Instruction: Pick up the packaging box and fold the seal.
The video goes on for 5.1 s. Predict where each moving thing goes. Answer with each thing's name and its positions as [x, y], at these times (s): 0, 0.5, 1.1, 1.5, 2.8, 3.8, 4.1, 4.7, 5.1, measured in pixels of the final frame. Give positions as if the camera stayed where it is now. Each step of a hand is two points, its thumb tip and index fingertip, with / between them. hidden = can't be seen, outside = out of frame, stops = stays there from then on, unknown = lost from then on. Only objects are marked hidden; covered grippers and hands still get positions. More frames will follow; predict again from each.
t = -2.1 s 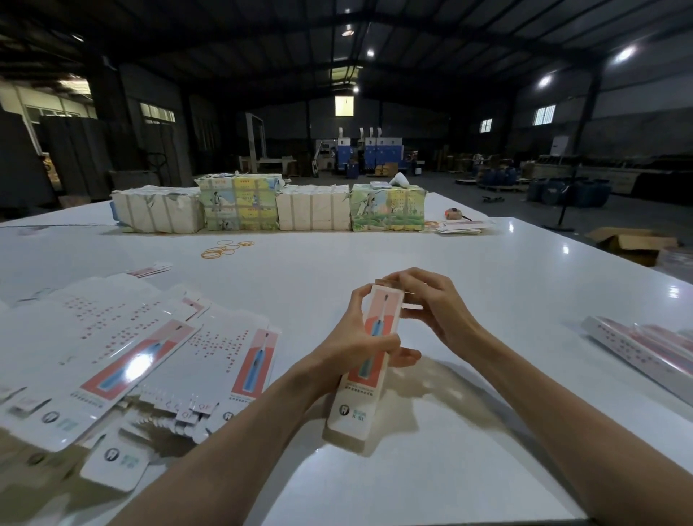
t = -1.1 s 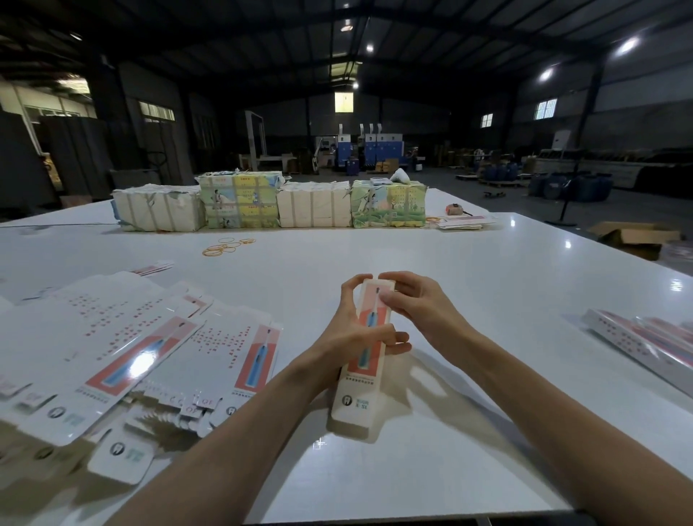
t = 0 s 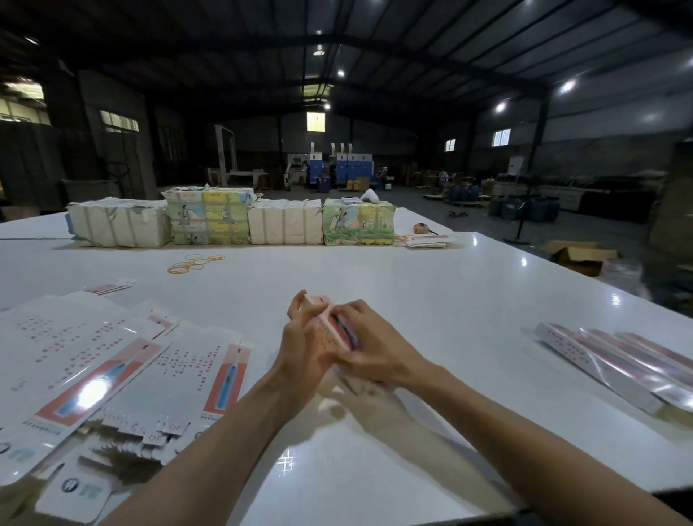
white and pink toothbrush box: [340, 336] [531, 352] [577, 364] stops
white and pink toothbrush box: [89, 388] [89, 388] [89, 388] [89, 388] [310, 327] [353, 368] [356, 364] [333, 348] [365, 355]
left hand: [331, 302]/[325, 289] [364, 355]/[384, 357] [362, 359]/[380, 367] [361, 358]/[373, 368] [325, 292]/[327, 296] [349, 299]/[380, 332] [359, 296]/[392, 340] [333, 285]/[361, 318] [345, 292]/[374, 309]
right hand: [321, 346]/[329, 318] [495, 353]/[498, 330] [439, 322]/[438, 312] [382, 333]/[376, 335] [383, 319]/[371, 315] [369, 302]/[366, 305] [377, 296]/[374, 304] [365, 299]/[369, 279] [371, 297]/[371, 276]

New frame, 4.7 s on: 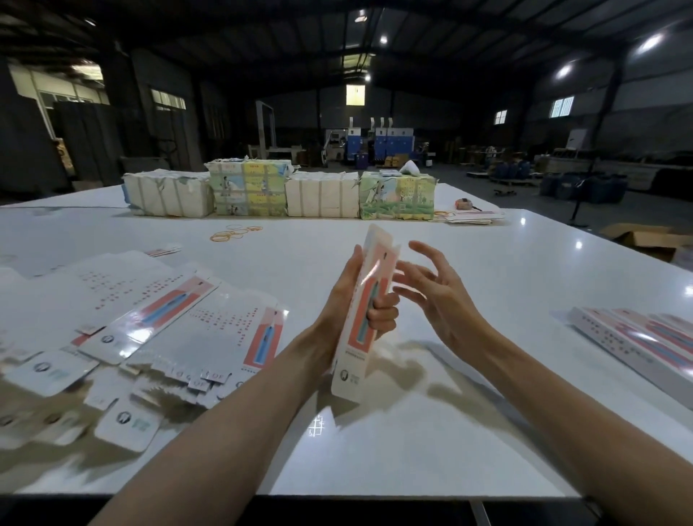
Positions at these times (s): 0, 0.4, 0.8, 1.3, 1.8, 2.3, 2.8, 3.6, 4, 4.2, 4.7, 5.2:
white and pink toothbrush box: [365, 314] [399, 324] [396, 323] [383, 333] [387, 340] [385, 337] [381, 338] [380, 336] [381, 330] [376, 319] [474, 294] [675, 366]
left hand: [367, 252]/[395, 288] [379, 259]/[409, 279] [431, 300]/[385, 242] [420, 316]/[382, 257] [425, 328]/[402, 266] [427, 329]/[408, 262] [420, 333]/[400, 262] [417, 323]/[389, 256] [410, 307]/[379, 256] [374, 279]/[350, 253] [403, 316]/[421, 312] [400, 329]/[423, 333]
right hand: [401, 267]/[405, 249] [407, 266]/[408, 245] [409, 262]/[412, 238] [401, 270]/[398, 259] [423, 268]/[416, 268] [428, 257]/[416, 256] [418, 262]/[411, 264] [405, 270]/[399, 264] [401, 274]/[397, 251] [377, 291]/[370, 277] [452, 310]/[457, 271] [617, 346]/[610, 327]

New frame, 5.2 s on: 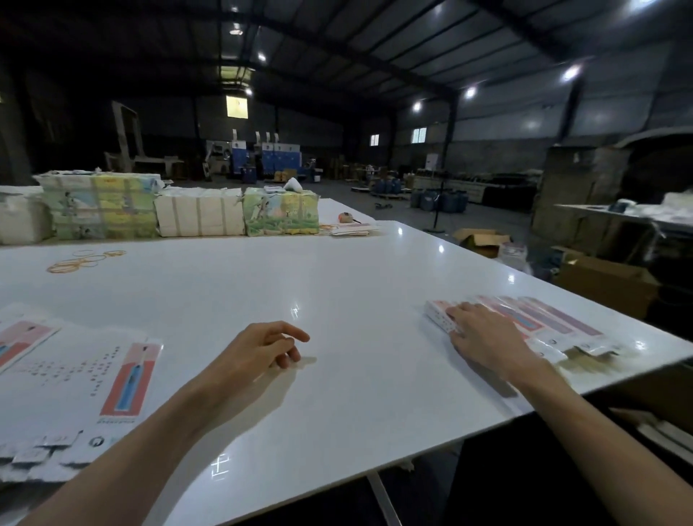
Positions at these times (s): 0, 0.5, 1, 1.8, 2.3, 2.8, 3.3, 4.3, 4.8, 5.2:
white and pink toothbrush box: [123, 387] [123, 387] [137, 371] [160, 344] [259, 358] [260, 361] [264, 352] [275, 335] [264, 350] [271, 357]
left hand: [286, 342]/[307, 341] [277, 335]/[290, 346] [211, 342]/[200, 342] [203, 314]/[194, 311] [247, 287]/[289, 313] [251, 292]/[288, 320] [266, 284]/[301, 320] [306, 304]/[260, 252] [297, 323]/[266, 270] [311, 331]/[281, 278]
right hand: [452, 326]/[448, 312] [318, 302]/[321, 305] [301, 320]/[297, 323] [295, 324]/[288, 326] [294, 291]/[290, 273] [278, 301]/[277, 295] [289, 286]/[286, 294] [278, 285]/[290, 248] [273, 294]/[279, 281] [302, 274]/[293, 267]

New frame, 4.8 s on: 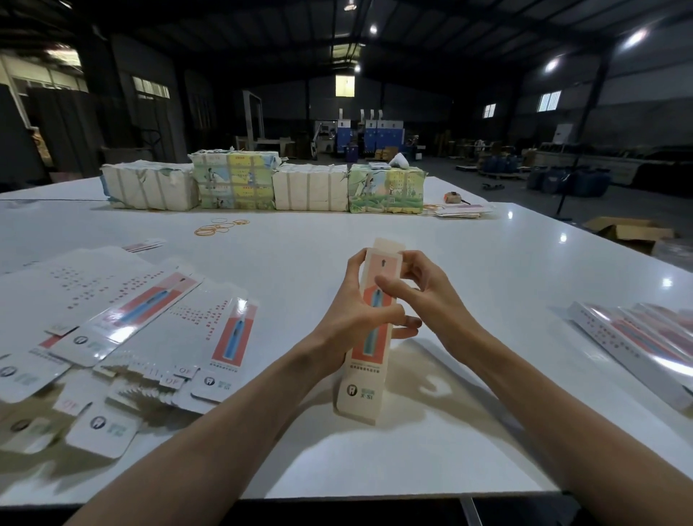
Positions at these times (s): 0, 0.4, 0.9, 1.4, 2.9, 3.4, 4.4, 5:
white and pink toothbrush box: [370, 331] [372, 339] [375, 341] [376, 339] [464, 282] [661, 362] [644, 346] [644, 346]
white and pink toothbrush box: [132, 310] [132, 310] [132, 310] [132, 310] [132, 310] [132, 310] [132, 310] [126, 291]
left hand: [404, 308]/[375, 247] [419, 318]/[390, 257] [415, 321]/[389, 260] [412, 325]/[390, 250] [395, 296]/[399, 289] [398, 326]/[418, 327] [206, 277]/[201, 267] [193, 267]/[171, 254]
right hand: [381, 274]/[387, 261] [413, 255]/[402, 246] [416, 252]/[400, 256] [413, 260]/[402, 259] [442, 297]/[450, 271] [614, 337]/[612, 318] [404, 313]/[397, 313] [406, 314]/[395, 316]

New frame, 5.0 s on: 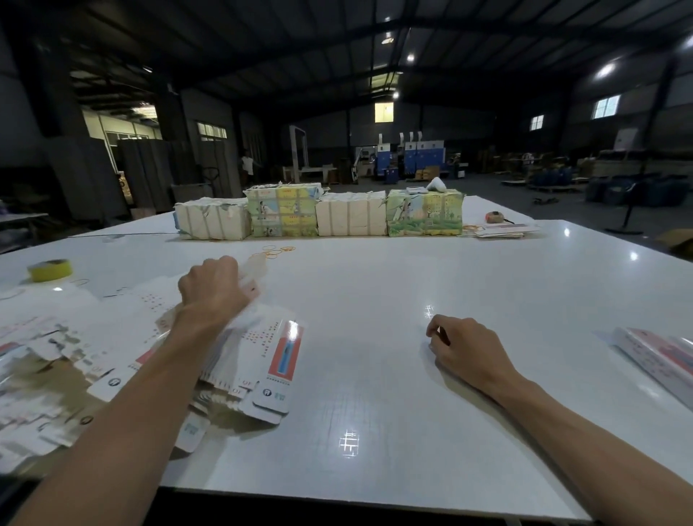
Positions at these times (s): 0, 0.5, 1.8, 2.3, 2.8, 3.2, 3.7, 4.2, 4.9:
white and pink toothbrush box: [211, 314] [398, 332] [398, 342] [406, 352] [405, 362] [403, 362] [406, 362] [399, 367] [396, 360]
left hand: [249, 292]/[232, 281] [414, 295]/[418, 294] [390, 284]/[392, 281] [445, 333]/[409, 277] [446, 348]/[424, 288] [445, 350]/[425, 289] [448, 354]/[423, 281] [445, 361]/[430, 286] [438, 348]/[413, 280]
right hand: [441, 337]/[431, 338] [449, 311]/[439, 311] [420, 289]/[423, 272] [422, 294]/[421, 284] [448, 287]/[433, 282] [442, 283]/[434, 285] [444, 285]/[436, 287] [442, 292]/[434, 295] [428, 295]/[423, 289]

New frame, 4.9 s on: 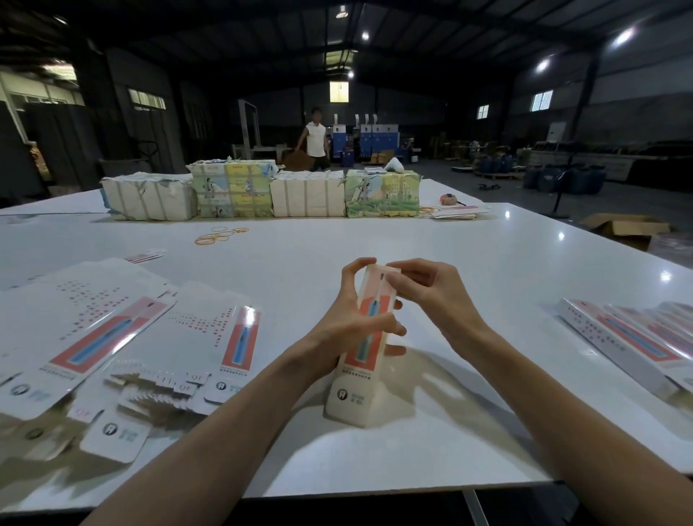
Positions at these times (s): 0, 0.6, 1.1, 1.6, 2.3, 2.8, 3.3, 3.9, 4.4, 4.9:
white and pink toothbrush box: [365, 343] [371, 331] [448, 297] [618, 346] [609, 340] stops
white and pink toothbrush box: [236, 344] [236, 344] [236, 344] [236, 344] [236, 344] [231, 353] [237, 326] [357, 317] [361, 323] [367, 322]
left hand: [403, 328]/[378, 259] [371, 288]/[345, 272] [392, 300]/[403, 304] [400, 319]/[414, 333] [381, 316]/[391, 330] [262, 338]/[216, 296] [257, 312]/[239, 298] [343, 266]/[381, 288] [354, 274]/[388, 301] [365, 270]/[399, 309]
right hand: [393, 274]/[387, 268] [387, 280]/[380, 268] [428, 308]/[438, 278] [592, 337]/[594, 319] [397, 291]/[394, 294] [402, 296]/[390, 299] [399, 298]/[387, 303] [385, 270]/[383, 250] [380, 265]/[376, 267] [393, 259]/[388, 271]

